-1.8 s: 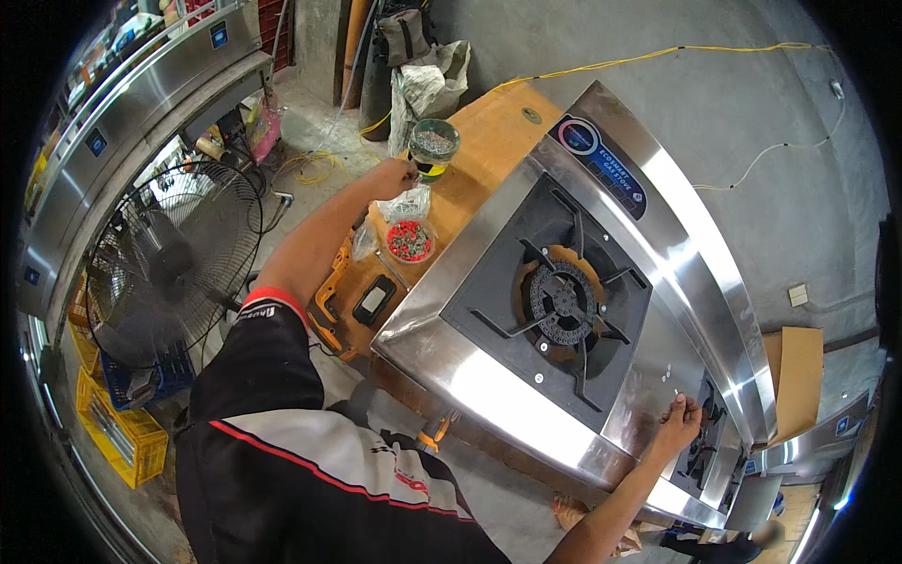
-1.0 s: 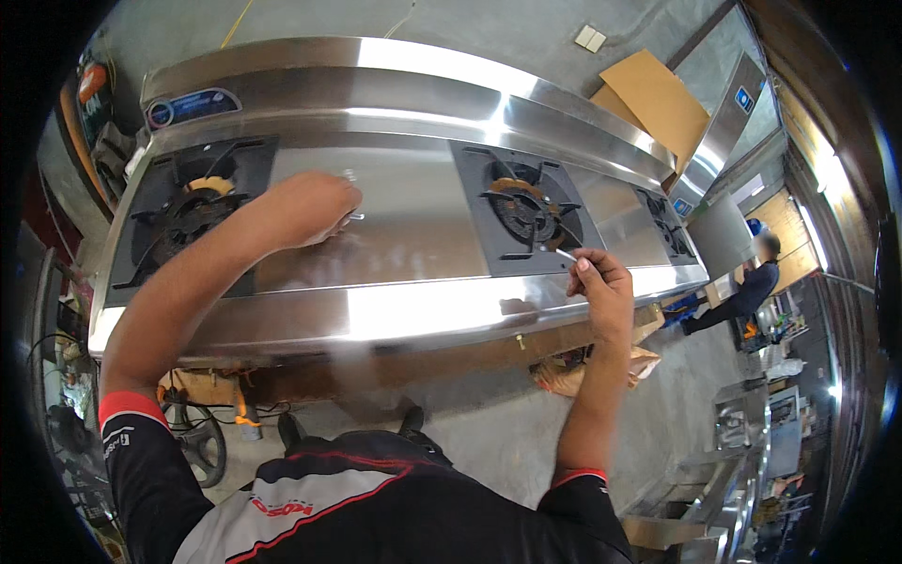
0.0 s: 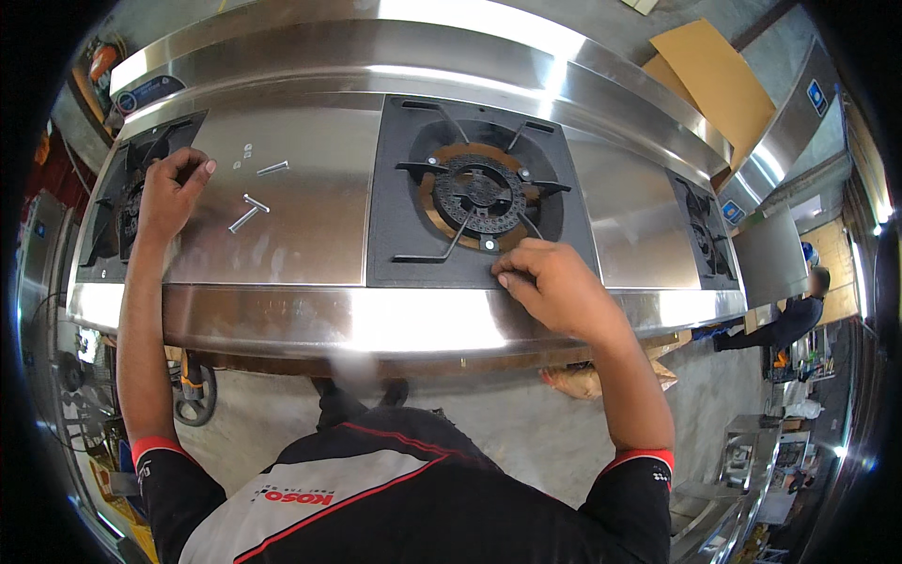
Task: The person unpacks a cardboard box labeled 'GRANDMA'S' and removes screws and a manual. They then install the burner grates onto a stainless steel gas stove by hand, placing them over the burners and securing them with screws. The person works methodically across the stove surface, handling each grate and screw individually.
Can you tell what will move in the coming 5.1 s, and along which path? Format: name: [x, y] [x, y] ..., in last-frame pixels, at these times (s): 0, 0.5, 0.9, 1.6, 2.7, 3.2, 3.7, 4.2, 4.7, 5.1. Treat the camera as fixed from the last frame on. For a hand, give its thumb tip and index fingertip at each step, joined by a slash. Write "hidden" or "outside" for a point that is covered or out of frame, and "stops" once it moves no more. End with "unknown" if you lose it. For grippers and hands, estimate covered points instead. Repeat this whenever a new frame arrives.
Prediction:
long silver screw: [257, 203] [257, 203] [257, 203] [257, 203] [257, 203] [257, 203] [257, 203] [256, 192] [263, 163] [224, 126]
small metal washer: [237, 165] [237, 165] [237, 165] [237, 165] [237, 165] [237, 165] [234, 165] [239, 171] [216, 160] [189, 148]
left hand: [210, 162]/[202, 169] [210, 161]/[202, 169] [211, 161]/[201, 170] [204, 164]/[197, 172] [194, 172]/[189, 177] [201, 170]/[195, 175] [234, 169]/[231, 162] [248, 181]/[251, 173] [234, 171]/[237, 161] [207, 154]/[212, 144]
right hand: [509, 276]/[504, 266] [510, 280]/[512, 271] [514, 281]/[520, 271] [510, 292]/[508, 281] [506, 307]/[506, 291] [507, 300]/[502, 284] [470, 256]/[466, 243] [265, 194]/[274, 185] [268, 165]/[272, 154] [236, 105]/[243, 103]

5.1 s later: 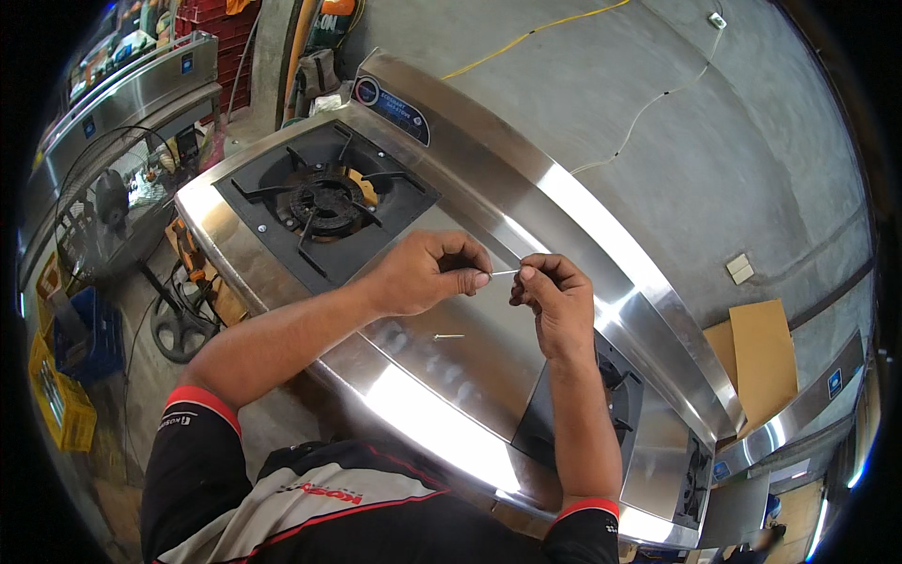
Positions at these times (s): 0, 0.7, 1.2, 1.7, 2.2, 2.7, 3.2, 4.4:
long silver screw: [505, 274] [494, 285] [480, 277] [476, 299] [486, 298] [635, 339] [613, 345] [611, 347]
small metal washer: [486, 276] [481, 289] [476, 294] [469, 299] [478, 299] hidden hidden hidden
left hand: [487, 287]/[486, 276] [481, 294]/[482, 283] [467, 268]/[470, 252] [460, 292]/[469, 261] [462, 293]/[470, 270] [469, 303]/[472, 288] [462, 307]/[463, 294] [456, 318]/[453, 303]
right hand: [522, 267]/[519, 263] [508, 284]/[507, 276] [474, 292]/[477, 265] [464, 307]/[468, 287] [480, 305]/[482, 290] [628, 339]/[634, 336] [609, 346]/[614, 346] [611, 349]/[612, 349]

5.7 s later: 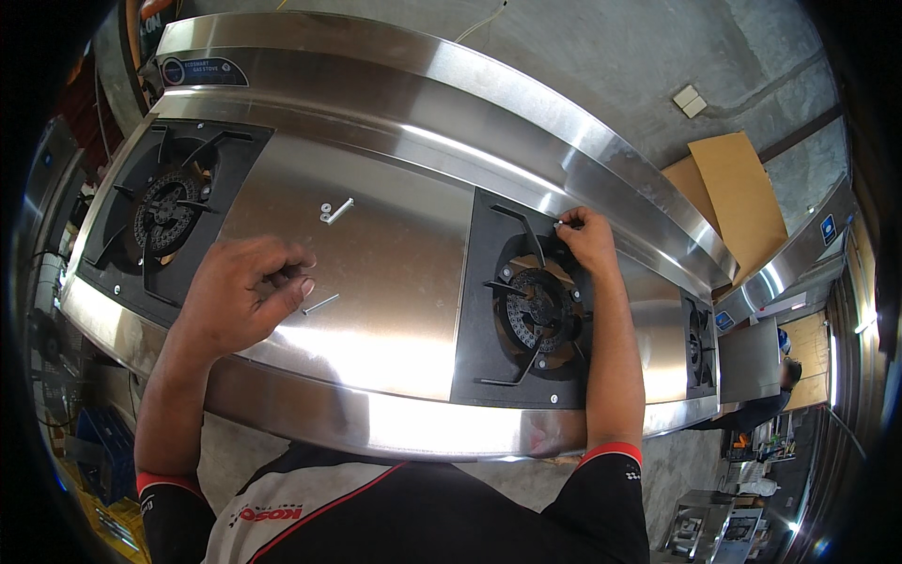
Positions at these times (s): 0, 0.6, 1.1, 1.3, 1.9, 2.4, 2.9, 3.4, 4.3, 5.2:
long silver screw: [340, 211] [340, 211] [340, 211] [340, 211] [340, 211] [340, 211] [394, 224] [514, 275] [460, 344] [457, 342]
long silver screw: [321, 303] [321, 303] [321, 303] [321, 303] [321, 303] [325, 297] [408, 244] stops
small metal washer: [324, 217] [324, 217] [324, 217] [324, 217] [324, 217] [324, 217] [331, 207] [326, 211] [457, 349] [445, 331]
left hand: [307, 287]/[298, 269] [303, 289]/[296, 268] [301, 288]/[296, 267] [301, 289]/[296, 268] [308, 320]/[296, 287] [319, 298]/[309, 285] [333, 207]/[331, 189] [324, 209]/[314, 194] [437, 356]/[433, 332] [436, 333]/[429, 309]
right hand: [559, 229]/[562, 223] [560, 226]/[564, 224] [559, 224]/[564, 225] [558, 225]/[565, 225] [559, 245]/[561, 230] [375, 222]/[366, 197] [408, 225]/[413, 217] [521, 283]/[522, 272] [464, 337]/[456, 325] [458, 356]/[457, 338]

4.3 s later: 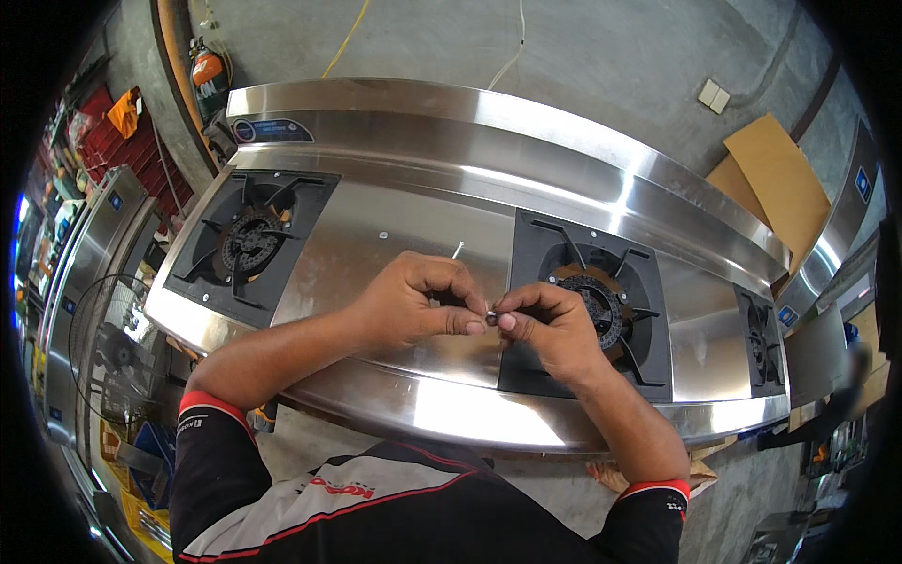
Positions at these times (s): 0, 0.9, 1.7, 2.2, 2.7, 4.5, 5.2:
long silver screw: [492, 317] [487, 312] [485, 305] [482, 309] [468, 351] hidden hidden
small metal washer: [488, 319] [477, 305] [477, 301] [476, 304] hidden hidden hidden
small metal washer: [383, 235] [383, 235] [383, 235] [383, 235] [383, 235] [383, 240] [412, 219]
left hand: [476, 332]/[472, 312] [474, 311]/[469, 295] [471, 293]/[472, 299] [474, 300]/[471, 298] [490, 314]/[492, 330] [383, 244]/[384, 232] [420, 237]/[423, 221]
right hand: [501, 319]/[495, 311] [496, 335]/[495, 320] [498, 332]/[494, 318] [493, 330]/[494, 320] [472, 367]/[482, 340] [537, 299]/[538, 286] [468, 252]/[470, 247]

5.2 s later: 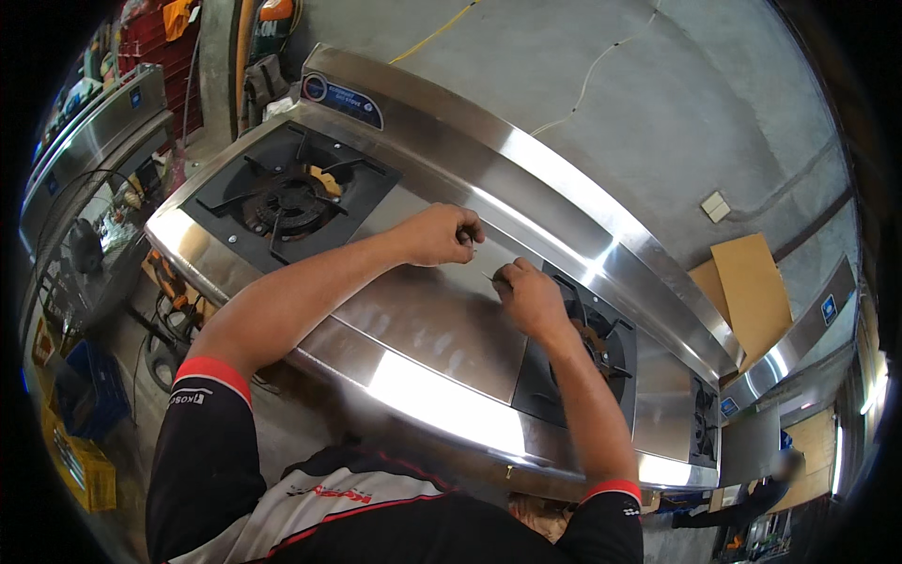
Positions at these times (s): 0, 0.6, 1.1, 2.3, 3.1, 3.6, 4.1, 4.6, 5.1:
long silver screw: [495, 279] [507, 279] [526, 310] [709, 384] [698, 379] stops
small metal washer: [472, 241] [508, 268] [527, 300] hidden hidden hidden hidden hidden hidden
left hand: [470, 259]/[473, 245] [500, 273]/[504, 266] [503, 290]/[504, 282] [654, 417]/[650, 409] stops
right hand: [504, 285]/[504, 281] [503, 294]/[503, 301] [516, 323]/[509, 325] [708, 380]/[705, 379] [699, 378]/[696, 376] stops

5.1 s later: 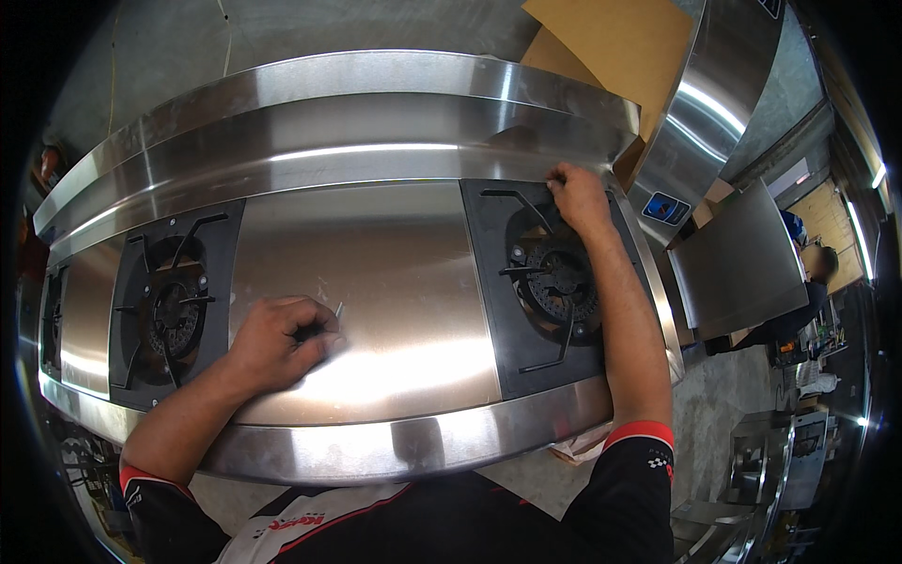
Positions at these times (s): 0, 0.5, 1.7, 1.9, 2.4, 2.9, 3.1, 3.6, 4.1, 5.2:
long silver screw: [338, 310] [376, 328] [595, 349] stops
long silver screw: [550, 182] hidden [555, 200] stops
left hand: [336, 344]/[326, 331] [375, 356]/[373, 340] [521, 365]/[522, 342] [523, 367]/[526, 344] stops
right hand: [550, 184]/[552, 177] [542, 231]/[546, 185] [600, 356]/[600, 345] [599, 355]/[601, 339] [608, 359]/[610, 351] [606, 358]/[610, 353] [606, 358]/[611, 353] [606, 363]/[608, 356] [605, 365]/[603, 345] [609, 359]/[604, 355]

